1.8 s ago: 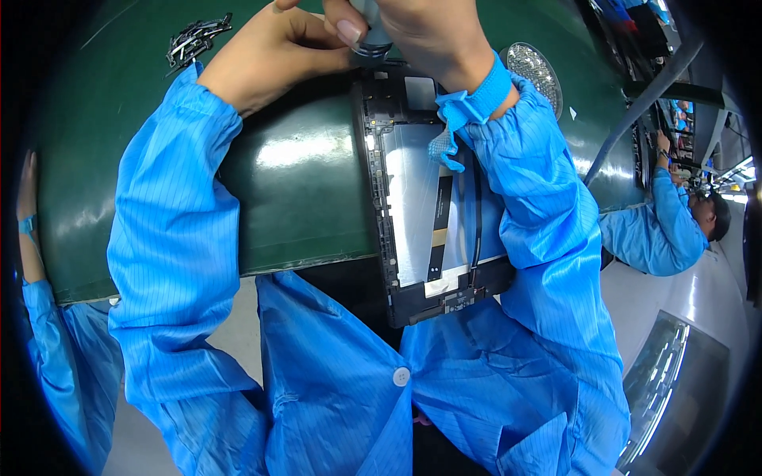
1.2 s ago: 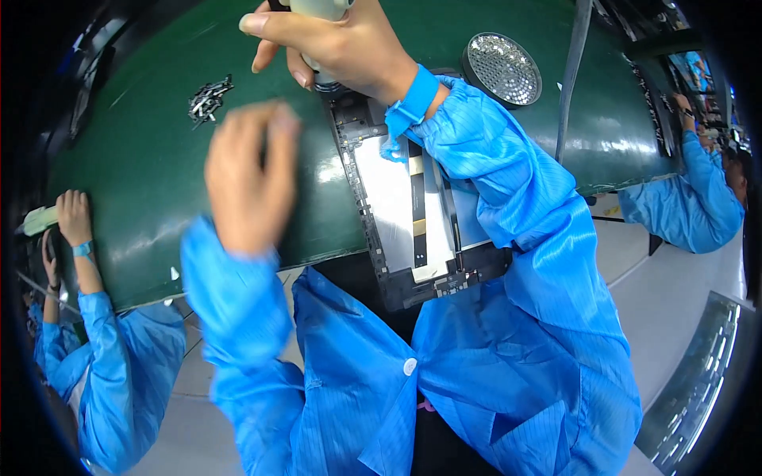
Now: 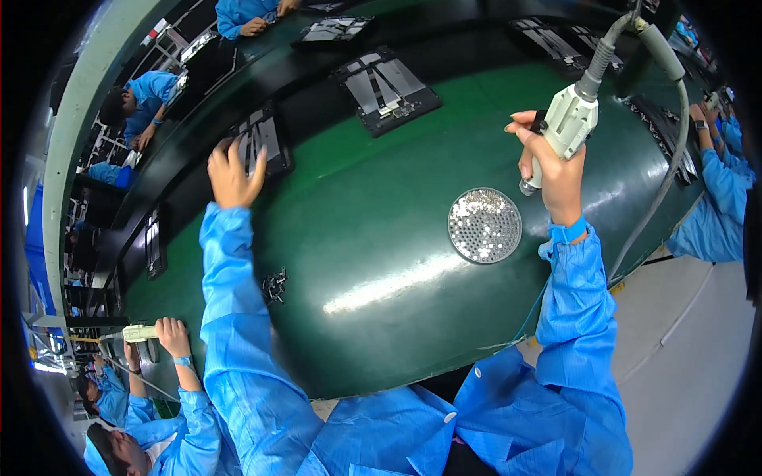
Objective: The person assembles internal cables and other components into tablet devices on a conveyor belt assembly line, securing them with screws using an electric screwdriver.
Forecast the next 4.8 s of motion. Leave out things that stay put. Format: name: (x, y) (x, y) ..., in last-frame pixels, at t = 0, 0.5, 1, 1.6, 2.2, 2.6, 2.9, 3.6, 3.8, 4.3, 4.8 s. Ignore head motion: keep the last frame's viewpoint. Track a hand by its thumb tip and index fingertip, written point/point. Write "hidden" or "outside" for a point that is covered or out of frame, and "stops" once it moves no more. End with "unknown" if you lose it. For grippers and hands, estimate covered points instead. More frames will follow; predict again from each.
electric screwdriver: (567, 125) (558, 134) (518, 172) (500, 199) (497, 202) (534, 156) (538, 155) (498, 175) (484, 178) (475, 181) (473, 186)
open tablet assembly: (385, 90) (383, 87) (391, 267) (393, 306) (409, 317) (402, 333) stops
small black cable component: hidden hidden hidden hidden hidden hidden hidden hidden (286, 270) (331, 260) (338, 263)
left hand: (272, 153)/(243, 131) (371, 82)/(353, 93) (312, 270)/(323, 268) (346, 344)/(317, 321) (377, 366)/(343, 343) (316, 354)/(306, 340) (290, 283)/(278, 276) (262, 297)/(260, 290) (280, 278)/(277, 269) (325, 273)/(327, 261) (332, 272)/(333, 257)
right hand: (526, 131)/(519, 120) (518, 147)/(512, 147) (474, 174)/(468, 178) (475, 174)/(467, 184) (474, 176)/(467, 185) (503, 166)/(472, 160) (511, 160)/(475, 146) (449, 193)/(418, 175) (437, 201)/(403, 184) (432, 201)/(398, 184) (421, 203)/(400, 185)

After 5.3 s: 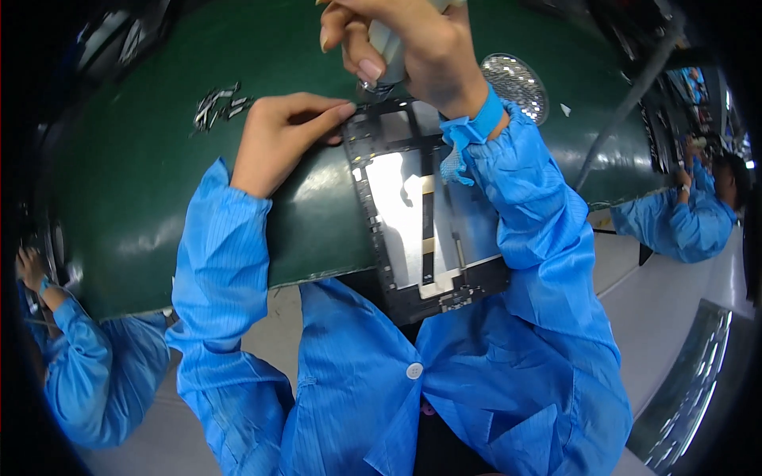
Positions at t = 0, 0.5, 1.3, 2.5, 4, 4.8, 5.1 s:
electric screwdriver: (393, 36) (351, 93) (341, 116) (345, 10) (561, 41) (551, 38) (545, 37)
open tablet assembly: (426, 208) (426, 215) (448, 212) (206, 7) stops
left hand: (341, 113)/(342, 109) (344, 113)/(348, 105) (335, 110)/(340, 103) (407, 287)/(397, 241) outside outside outside
right hand: outside (312, 14)/(297, 35) (269, 45)/(271, 45) (269, 38)/(276, 39) (519, 34)/(506, 25) (503, 31)/(488, 24) (504, 34)/(491, 27)

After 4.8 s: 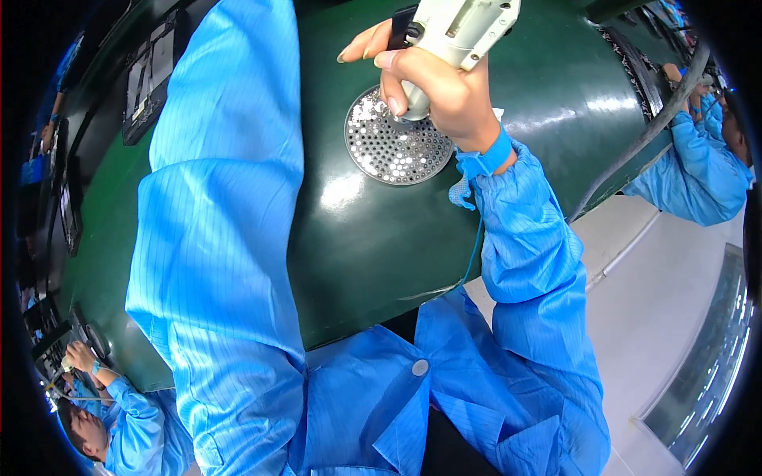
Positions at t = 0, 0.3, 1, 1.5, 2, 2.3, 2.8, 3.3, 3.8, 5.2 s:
electric screwdriver: (458, 30) (451, 30) (495, 16) (316, 11) (257, 55) (189, 144) (175, 196) (170, 181) (180, 214) (196, 263)
open tablet assembly: hidden hidden (289, 273) (321, 282) (321, 282) (321, 282) (321, 282) (324, 294) (318, 297) (318, 307)
small black cable component: hidden hidden hidden hidden (163, 184) (196, 193) (230, 195) (245, 210) (247, 212) (255, 215)
left hand: outside outside (256, 294)/(211, 256) (155, 230)/(148, 231) (164, 205)/(162, 188) (193, 211)/(196, 193) (222, 212)/(225, 192) (236, 226)/(239, 208) (238, 226)/(246, 211) (241, 223)/(250, 215)
right hand: (386, 53)/(362, 53) (392, 54)/(371, 52) (392, 19)/(319, 42) (231, 63)/(204, 79) (189, 120)/(178, 119) (129, 168)/(137, 156) (120, 206)/(124, 193) (126, 200)/(132, 187) (138, 203)/(153, 211) (136, 250)/(147, 247)

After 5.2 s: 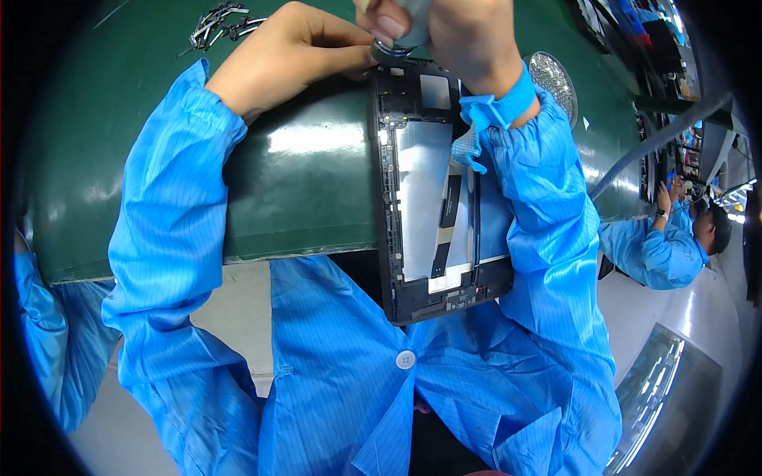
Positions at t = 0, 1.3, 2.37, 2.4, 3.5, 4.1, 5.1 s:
electric screwdriver: (407, 21) outside (624, 106) (625, 110) (622, 96) (619, 106) (648, 105)
open tablet assembly: (443, 196) (393, 204) (375, 29) (372, 9) outside stops
left hand: (358, 60)/(366, 62) (325, 53)/(325, 54) (386, 157)/(392, 87) (376, 112)/(382, 46) (446, 32)/(445, 29) (466, 42)/(464, 37) outside
right hand: outside outside (662, 56)/(643, 52) (661, 62)/(644, 57) (627, 68)/(616, 67) (630, 80)/(619, 79) (624, 78)/(621, 68)

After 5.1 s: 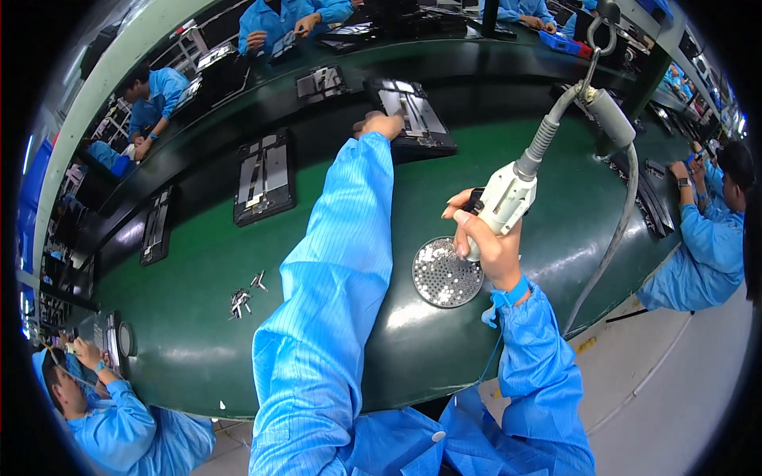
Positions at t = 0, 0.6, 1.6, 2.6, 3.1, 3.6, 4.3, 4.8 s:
electric screwdriver: (505, 202) (497, 193) (406, 200) (385, 201) (395, 194) (392, 194) (325, 228) (329, 291)
open tablet assembly: (411, 117) (348, 331) (393, 345) (393, 345) (393, 345) (393, 345) (412, 378) (406, 376)
small black cable component: hidden hidden hidden (304, 254) (324, 253) (338, 255) (348, 279) (356, 297)
left hand: (389, 115)/(360, 119) (329, 344)/(310, 323) (244, 266)/(242, 258) (294, 261)/(296, 255) (317, 261)/(318, 250) (331, 265)/(333, 253) (341, 306)/(342, 297) (348, 301)/(352, 288)
right hand: (447, 214)/(443, 204) (453, 203)/(439, 190) (354, 237)/(344, 222) (337, 240)/(330, 224) (348, 235)/(340, 222) (348, 232)/(340, 231) (291, 273)/(292, 275) (295, 272)/(300, 285)

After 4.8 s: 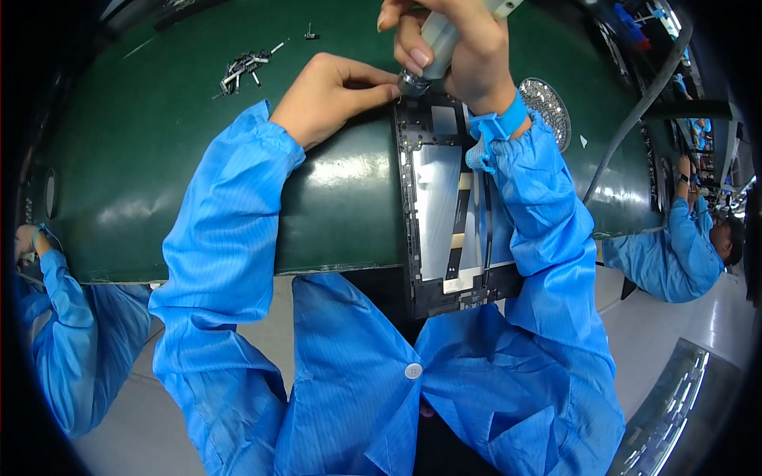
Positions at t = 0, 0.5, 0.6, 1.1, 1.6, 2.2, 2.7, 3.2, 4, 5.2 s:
electric screwdriver: (450, 30) (436, 47) (434, 49) (430, 55) (419, 49) outside outside (594, 69) (618, 92) (608, 91)
open tablet assembly: (458, 208) (456, 206) (457, 207) (455, 207) (458, 209) (452, 216) (449, 218) (466, 191) outside outside
left hand: (394, 94)/(396, 85) (397, 92)/(397, 82) (397, 92)/(398, 82) (388, 91)/(393, 82) (384, 89)/(385, 84) (374, 94)/(374, 91) (370, 90)/(368, 88) (430, 292)/(450, 236) outside (372, 40)/(385, 22)
right hand: outside/(396, 12) outside/(398, 3) outside/(398, 4) outside/(397, 2) outside (361, 7)/(365, 27) (347, 3)/(348, 13) (597, 24)/(581, 2) (596, 78)/(583, 72) (583, 72)/(574, 66)

